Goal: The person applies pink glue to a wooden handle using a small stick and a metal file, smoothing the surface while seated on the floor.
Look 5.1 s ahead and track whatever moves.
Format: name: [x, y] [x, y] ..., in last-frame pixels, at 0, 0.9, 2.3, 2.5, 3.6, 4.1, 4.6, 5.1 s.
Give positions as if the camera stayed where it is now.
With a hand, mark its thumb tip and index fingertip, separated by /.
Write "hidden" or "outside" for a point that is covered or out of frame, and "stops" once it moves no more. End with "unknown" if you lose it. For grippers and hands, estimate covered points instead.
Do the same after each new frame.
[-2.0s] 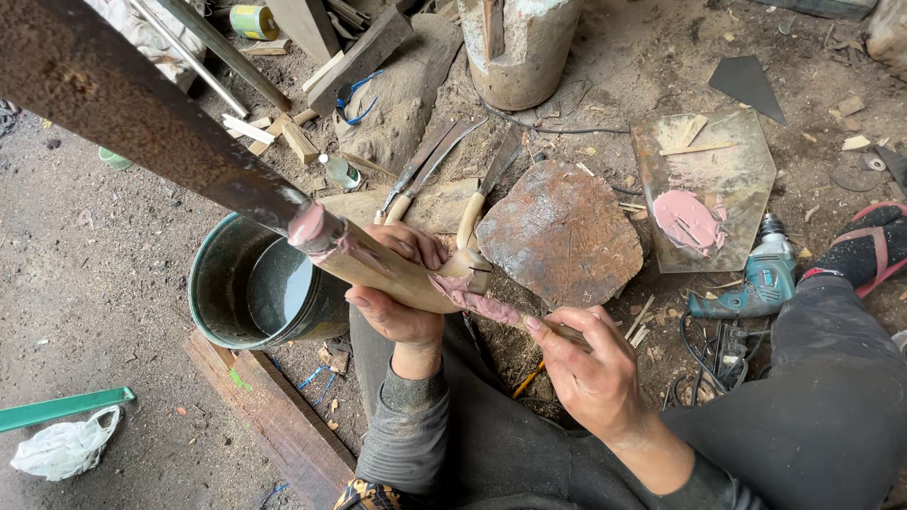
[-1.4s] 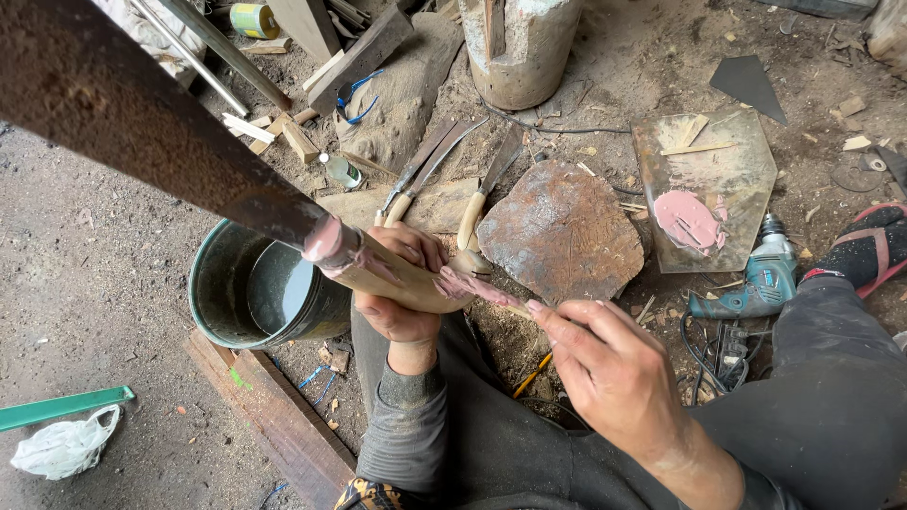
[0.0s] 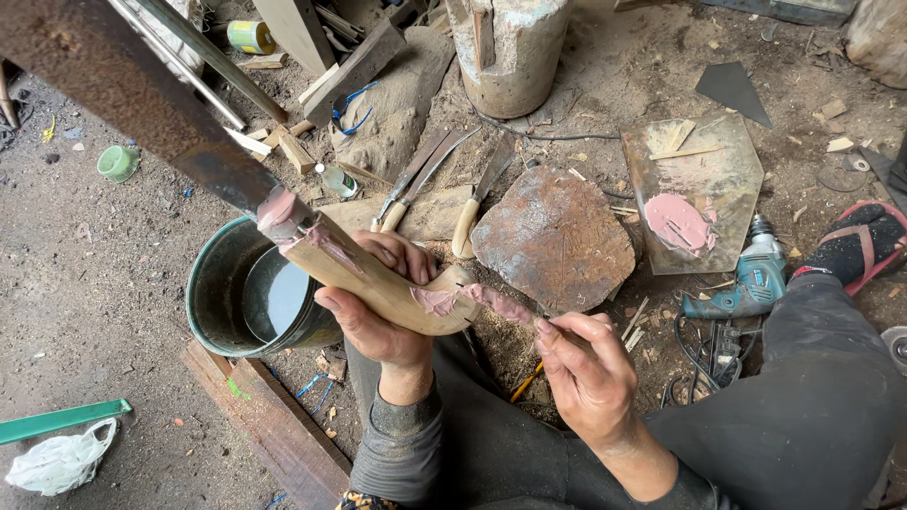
rusty machete with wooden handle: [264, 200] [286, 201] outside outside outside outside outside outside
small wooden stick with pink tip: [527, 319] [526, 315] [616, 188] [598, 181] [615, 201] [599, 194] [596, 210] [590, 178]
left hand: [315, 303]/[385, 261] [336, 303]/[394, 260] [451, 56]/[511, 96] [459, 61]/[518, 109] [458, 72]/[512, 109] [457, 68]/[515, 115] [437, 58]/[500, 102] [441, 60]/[500, 96]
right hand: [537, 345]/[543, 328] [547, 341]/[539, 337] [644, 217]/[636, 204] [638, 204]/[624, 191] [651, 219]/[643, 206] [636, 214]/[623, 199] [618, 223]/[610, 218] [630, 199]/[623, 187]

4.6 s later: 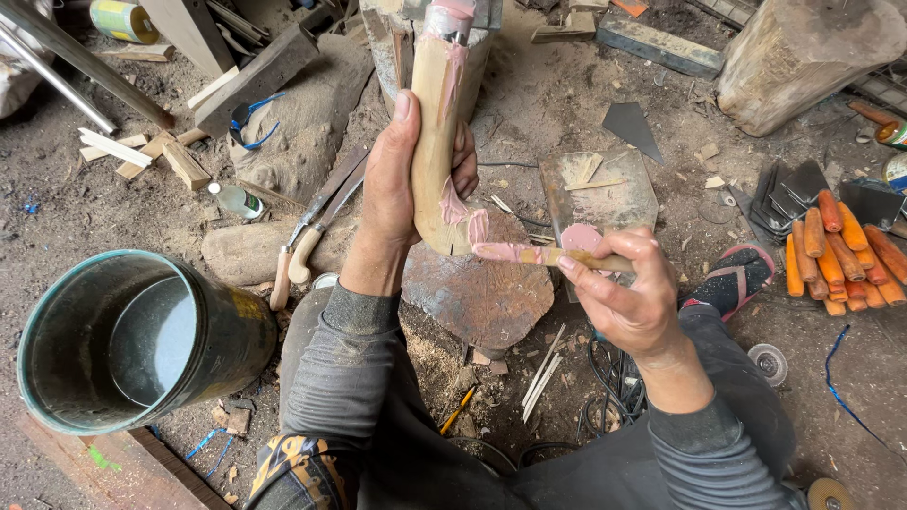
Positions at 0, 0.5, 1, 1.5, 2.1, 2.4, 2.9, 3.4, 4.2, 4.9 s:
rusty machete with wooden handle: [449, 20] [453, 2] outside outside [451, 10] outside outside outside outside outside
small wooden stick with pink tip: [550, 256] [548, 228] [543, 255] [535, 263] [531, 264] [539, 249] [534, 256] [487, 259] [468, 277] [469, 267]
left hand: [397, 98]/[459, 146] [404, 104]/[462, 142] [385, 98]/[448, 140] [389, 104]/[453, 144] [409, 112]/[461, 142] [410, 113]/[458, 130] [391, 100]/[437, 128] [335, 112]/[410, 145] [271, 135]/[365, 135] [300, 133]/[378, 142]
right hand: [569, 268]/[566, 267] [584, 249]/[581, 241] [578, 267]/[573, 257] [574, 270]/[563, 263] [566, 272]/[560, 262] [571, 270]/[566, 264] [542, 293]/[546, 273] [478, 290]/[505, 269] [471, 324]/[482, 304] [482, 313]/[487, 294]

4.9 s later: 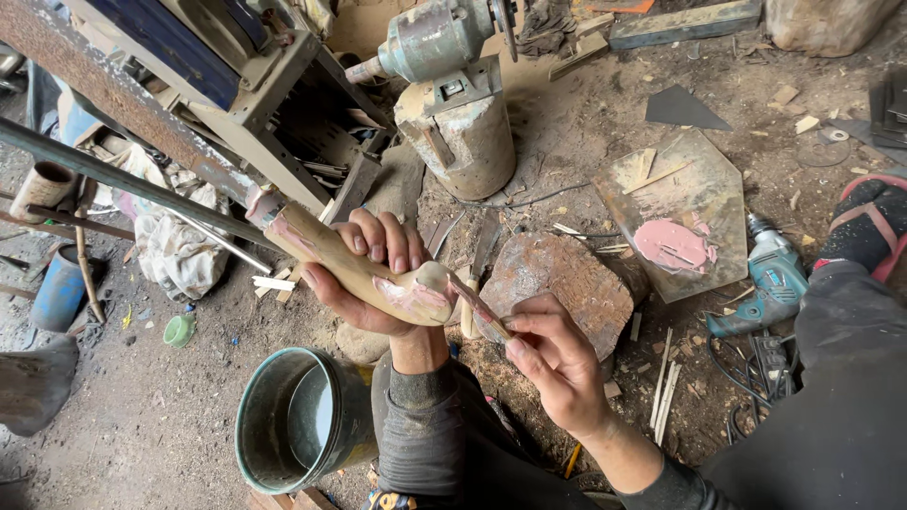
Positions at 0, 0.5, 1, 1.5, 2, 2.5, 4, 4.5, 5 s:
rusty machete with wooden handle: [254, 200] [281, 148] [282, 159] [285, 158] [264, 168] [264, 168] [246, 182] stops
small wooden stick with pink tip: [486, 313] [527, 280] [517, 276] [515, 284] [520, 283] [509, 301] [513, 298] [506, 304] [517, 299]
left hand: [300, 273]/[359, 253] [354, 213]/[393, 191] [361, 222]/[397, 198] [363, 221]/[397, 205] [352, 237]/[381, 215] [340, 247]/[377, 230] [336, 243]/[365, 220] [342, 242]/[372, 222] [349, 242]/[370, 221]
right hand: [513, 350]/[508, 333] [546, 311]/[538, 292] [535, 328]/[534, 313] [537, 330]/[532, 325] [539, 331]/[532, 315] [536, 334]/[523, 319] [533, 335]/[528, 317] [520, 333]/[517, 317] [532, 326]/[530, 308]

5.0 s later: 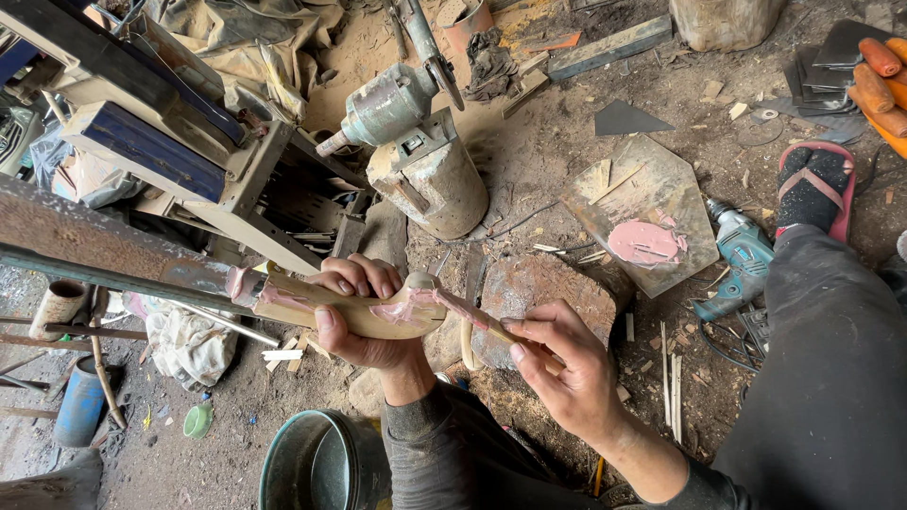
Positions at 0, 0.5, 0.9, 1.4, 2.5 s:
small wooden stick with pink tip: [493, 326] [494, 339] [480, 331] [473, 359] [485, 325]
left hand: [323, 312]/[343, 288] [319, 314]/[343, 292] [303, 322]/[338, 300] [305, 325]/[339, 303] [322, 320]/[341, 295]
right hand: [513, 348]/[507, 331] [518, 361]/[510, 346] [513, 363]/[501, 350] [492, 387]/[486, 371] [514, 360]/[503, 348]

